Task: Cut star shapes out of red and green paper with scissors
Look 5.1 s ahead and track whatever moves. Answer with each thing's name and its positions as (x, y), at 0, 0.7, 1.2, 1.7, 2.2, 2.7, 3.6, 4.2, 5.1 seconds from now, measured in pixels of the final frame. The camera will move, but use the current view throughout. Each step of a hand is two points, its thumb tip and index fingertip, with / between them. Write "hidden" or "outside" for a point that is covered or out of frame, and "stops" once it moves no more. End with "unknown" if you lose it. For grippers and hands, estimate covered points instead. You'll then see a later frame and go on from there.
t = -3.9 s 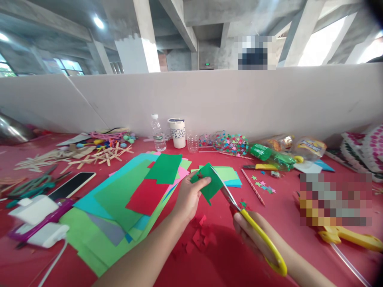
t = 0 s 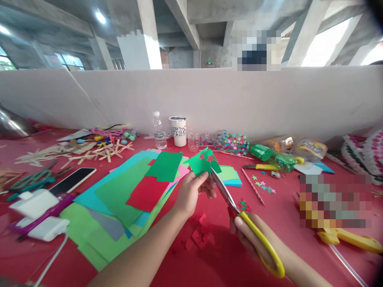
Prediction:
right hand: (236, 216)/(235, 234) (234, 216)/(237, 234) (232, 213)/(240, 234) (230, 213)/(240, 233) (229, 213)/(240, 234) (227, 213)/(241, 234) (237, 213)/(240, 234) (232, 211)/(237, 235) (229, 208)/(238, 232)

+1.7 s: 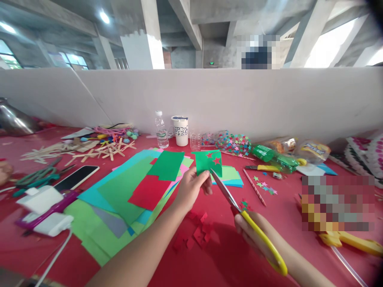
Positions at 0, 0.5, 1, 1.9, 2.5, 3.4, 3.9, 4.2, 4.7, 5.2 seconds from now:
left hand: (210, 172)/(210, 181) (209, 172)/(209, 182) (209, 172)/(209, 181) (209, 173)/(209, 183) (215, 175)/(215, 185) (214, 175)/(214, 186) (215, 175)/(215, 185) (214, 175)/(215, 185) (215, 177)/(215, 189) (214, 176)/(214, 188)

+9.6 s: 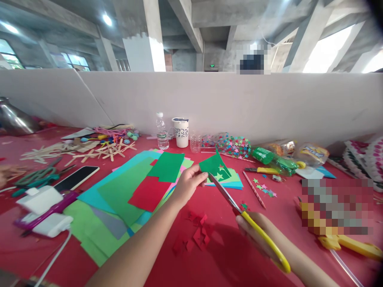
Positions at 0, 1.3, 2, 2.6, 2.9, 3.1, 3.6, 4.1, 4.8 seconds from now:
right hand: (231, 216)/(245, 235) (230, 213)/(243, 236) (228, 215)/(245, 234) (235, 213)/(240, 234) (234, 214)/(239, 235) (233, 212)/(237, 234) (232, 212)/(241, 235) stops

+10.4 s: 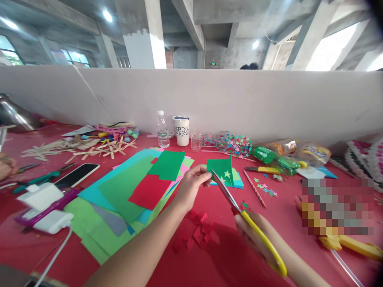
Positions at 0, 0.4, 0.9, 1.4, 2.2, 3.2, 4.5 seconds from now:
green paper with star cutouts: (220, 171) (221, 173) (221, 173) (218, 176) (220, 176) (214, 181) (215, 179)
right hand: (229, 214)/(244, 235) (231, 214)/(239, 235) (226, 217)/(238, 234) (234, 217)/(240, 236) (229, 215)/(238, 236) (237, 219)/(240, 239) (233, 213)/(243, 237)

